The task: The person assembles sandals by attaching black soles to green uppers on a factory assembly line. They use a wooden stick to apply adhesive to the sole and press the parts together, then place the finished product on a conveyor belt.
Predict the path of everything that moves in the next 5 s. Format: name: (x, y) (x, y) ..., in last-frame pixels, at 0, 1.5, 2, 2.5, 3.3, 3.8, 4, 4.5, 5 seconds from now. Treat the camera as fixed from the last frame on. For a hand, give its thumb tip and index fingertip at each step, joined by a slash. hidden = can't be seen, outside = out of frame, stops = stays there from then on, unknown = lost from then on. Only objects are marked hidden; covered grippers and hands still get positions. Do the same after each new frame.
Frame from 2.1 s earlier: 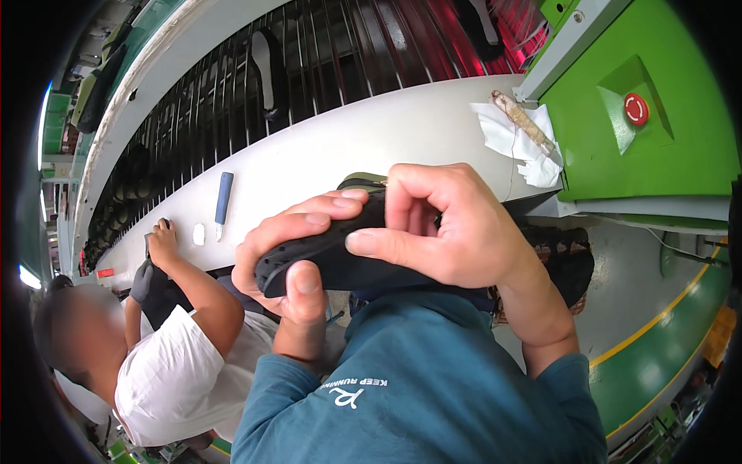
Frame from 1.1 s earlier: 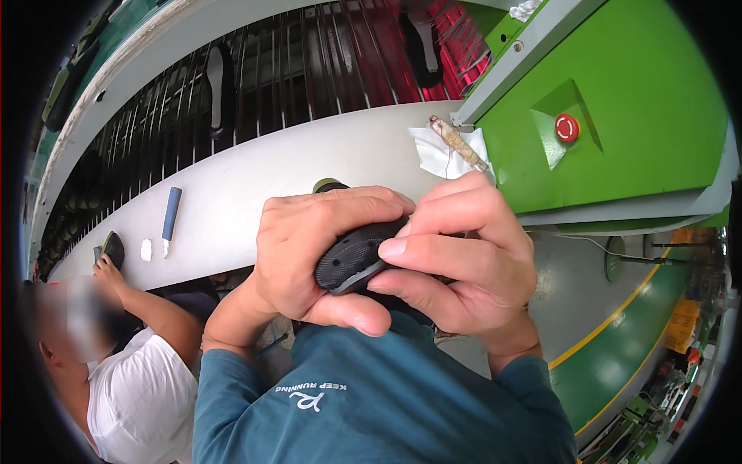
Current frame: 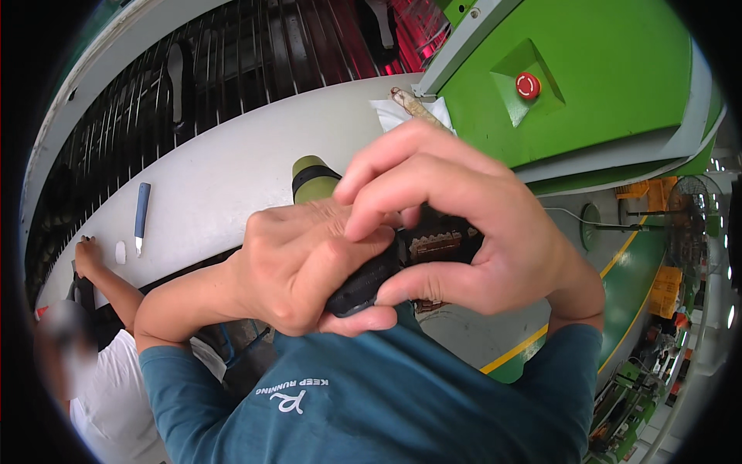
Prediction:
green and black perforated sandal upper: (342, 238) (294, 166) (275, 170) (245, 241) (244, 177) (293, 149) (263, 141) (268, 128) (263, 143)
black rubber sole: (365, 302) (304, 205) (286, 206) (265, 266) (243, 213) (321, 168) (304, 147) (334, 170) (303, 192)
left hand: (391, 308)/(375, 237) (279, 207)/(306, 135) (242, 213)/(288, 136) (233, 303)/(230, 235) (154, 226)/(182, 191) (254, 234)/(258, 216) (248, 146)/(225, 134) (318, 128)/(254, 67) (297, 148)/(264, 93)
right hand: (381, 296)/(372, 235) (312, 188)/(282, 121) (287, 195)/(286, 140) (250, 282)/(250, 254) (288, 220)/(292, 177) (339, 132)/(362, 111) (270, 145)/(303, 100) (306, 176)/(329, 144) (285, 204)/(308, 136)

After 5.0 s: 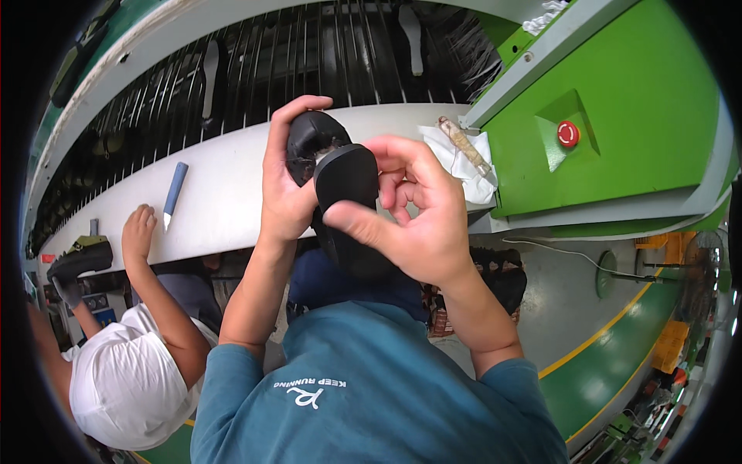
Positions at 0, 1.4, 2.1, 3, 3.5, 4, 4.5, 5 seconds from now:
green and black perforated sandal upper: (315, 151) (346, 195) (334, 211) (302, 158) (291, 203) (290, 206) (314, 196) (313, 195)
black rubber sole: (351, 209) (355, 260) (352, 273) (335, 198) (300, 233) (309, 234) (325, 226) (318, 225)
left hand: (350, 163)/(323, 99) (311, 202)/(361, 169) (331, 245)/(345, 180) (277, 174)/(279, 121) (243, 224)/(238, 192) (256, 230)/(242, 203) (255, 214)/(240, 194) (282, 208)/(242, 190)
right hand: (333, 218)/(365, 152) (370, 229)/(383, 219) (346, 252)/(371, 233) (307, 180)/(331, 137) (328, 230)/(333, 205) (294, 232)/(299, 225) (261, 332)/(247, 314) (346, 219)/(351, 201)

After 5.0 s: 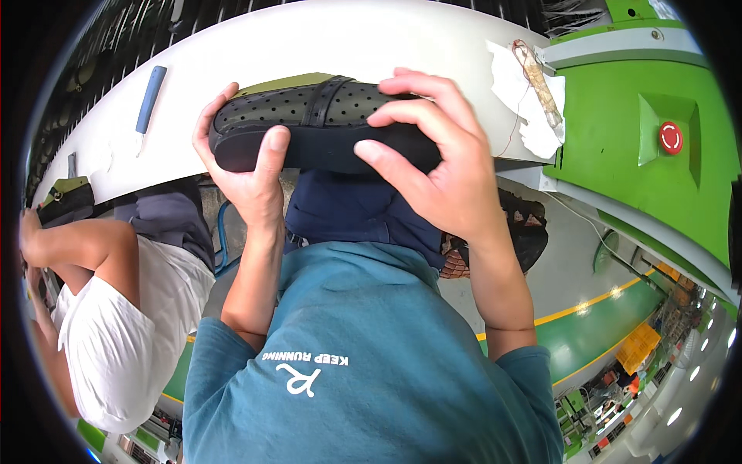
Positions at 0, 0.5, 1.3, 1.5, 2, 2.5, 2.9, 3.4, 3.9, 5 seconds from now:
green and black perforated sandal upper: (325, 104) (320, 107) (357, 54) (340, 67) (366, 83) (358, 82) (366, 63) (329, 45) (369, 46) (398, 13)
black rubber sole: (328, 151) (322, 149) (346, 83) (350, 77) (368, 124) (348, 129) (367, 103) (336, 83) (362, 85) (377, 56)
left hand: (275, 123)/(218, 96) (297, 129)/(220, 107) (357, 116)/(270, 68) (370, 148)/(308, 89) (332, 151)/(320, 93) (318, 122)/(317, 86) (354, 93)/(339, 52) (318, 60)/(309, 37) (333, 68)/(323, 47) (200, 101)/(239, 80)
right hand: (373, 147)/(385, 122) (361, 132)/(375, 113) (405, 90)/(412, 65) (382, 104)/(425, 62) (367, 129)/(394, 102) (369, 111)/(401, 88) (388, 90)/(414, 69) (374, 55)/(400, 34) (390, 68)/(404, 29) (528, 41)/(527, 16)

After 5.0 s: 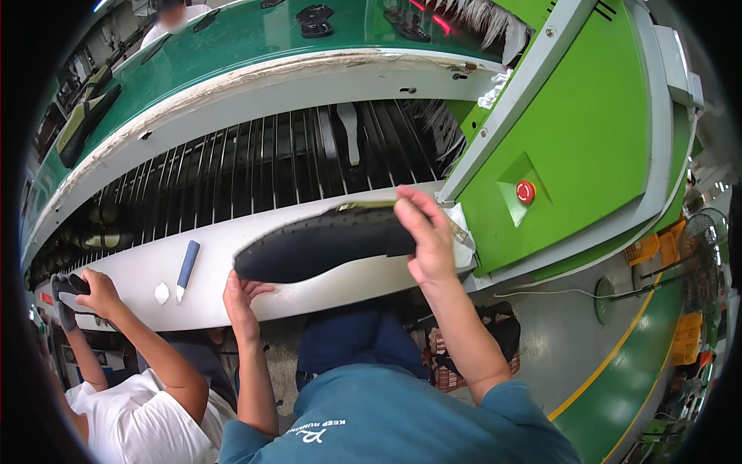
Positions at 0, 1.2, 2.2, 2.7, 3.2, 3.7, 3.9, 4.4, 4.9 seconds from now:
green and black perforated sandal upper: (336, 216) (186, 56) stops
black rubber sole: (328, 247) (191, 71) stops
black rubber sole: (406, 24) (409, 28) (368, 214) (423, 200) (429, 203) (425, 203) (423, 203) (430, 218) (421, 237)
black perforated sandal upper with white underside: hidden hidden hidden hidden (426, 137) (357, 206) (359, 243) (357, 236) (343, 252)
left hand: (231, 275)/(253, 265) (268, 268)/(266, 265) (299, 157)/(368, 149) (410, 131)/(410, 132) (432, 161)/(427, 146) (321, 256)/(336, 249) (355, 261)/(356, 213) (367, 230)/(344, 184) (342, 241)/(340, 204)
right hand: (399, 208)/(401, 188) (410, 33)/(418, 15) (360, 286)/(381, 225) (398, 253)/(424, 218) (405, 250)/(432, 221) (404, 242)/(424, 213) (410, 239)/(422, 214) (423, 237)/(413, 227) (425, 243)/(417, 233)

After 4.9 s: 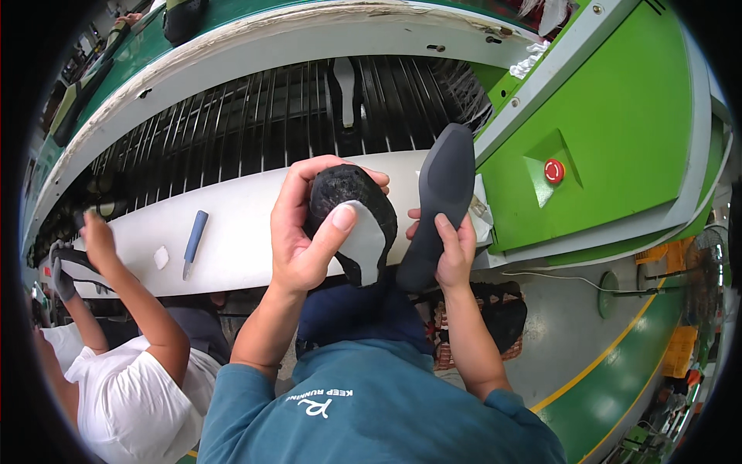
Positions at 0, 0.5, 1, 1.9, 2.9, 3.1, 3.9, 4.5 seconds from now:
black rubber sole: (438, 206) (441, 195) (433, 191) (374, 264) (371, 267) (372, 267) (378, 270) (380, 273)
black perforated sandal upper with white underside: (351, 220) (359, 229) (365, 233) (359, 200) (364, 203) (365, 203) (368, 211) (373, 216)
left hand: (350, 207)/(350, 165) (352, 213)/(368, 182) (332, 203)/(379, 194) (259, 204)/(384, 189) (281, 197)/(382, 192) (293, 200)/(382, 192) (355, 237)/(379, 195) (359, 240)/(383, 200)
right hand: (441, 214)/(433, 202) (447, 205)/(432, 197) (438, 199)/(434, 177) (397, 287)/(386, 280) (391, 285)/(385, 286) (391, 286)/(385, 286) (389, 289)/(384, 288) (391, 292)/(387, 293)

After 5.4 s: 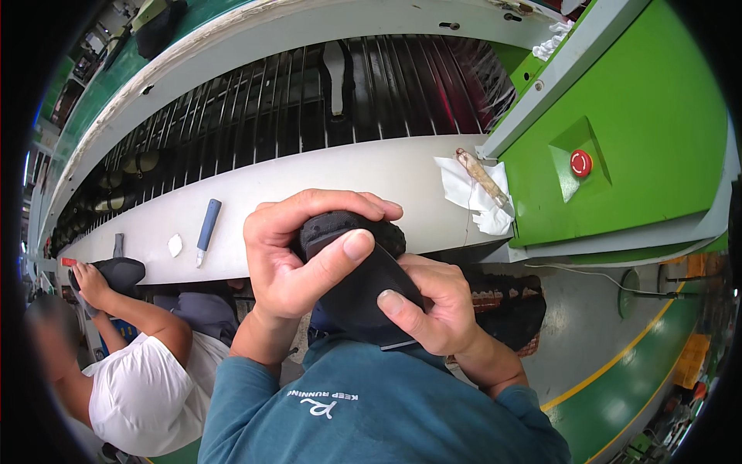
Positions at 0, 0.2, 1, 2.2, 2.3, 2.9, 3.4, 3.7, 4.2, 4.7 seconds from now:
black rubber sole: (363, 288) (365, 273) (377, 241) (427, 280) (429, 281) (416, 212) (416, 212) (416, 212) (416, 212) hidden
black perforated sandal upper with white underside: (348, 226) (349, 209) (359, 193) (343, 201) (342, 205) (344, 205) (338, 209) (351, 207) (370, 222) (395, 234)
blade tool with wrapped wooden handle and red string: (482, 177) (482, 177) (482, 177) (482, 177) (482, 177) (473, 170) (506, 158) (559, 139) (390, 114) (376, 118)
left hand: (361, 245)/(373, 207) (366, 223)/(380, 187) (330, 180)/(401, 186) (329, 108)/(376, 125) (337, 120)/(378, 134) (341, 173)/(364, 154) (359, 208)/(369, 175) (376, 211)/(386, 176) (401, 232)/(406, 197) (425, 250)/(427, 216)
right hand: (380, 300)/(388, 297) (378, 288)/(386, 274) (363, 264)/(391, 245) (390, 326)/(394, 328) (413, 272)/(417, 271) (467, 179)/(478, 157) (503, 173)/(507, 149) (534, 144)/(545, 114) outside/(363, 3) (345, 40)/(359, 64)

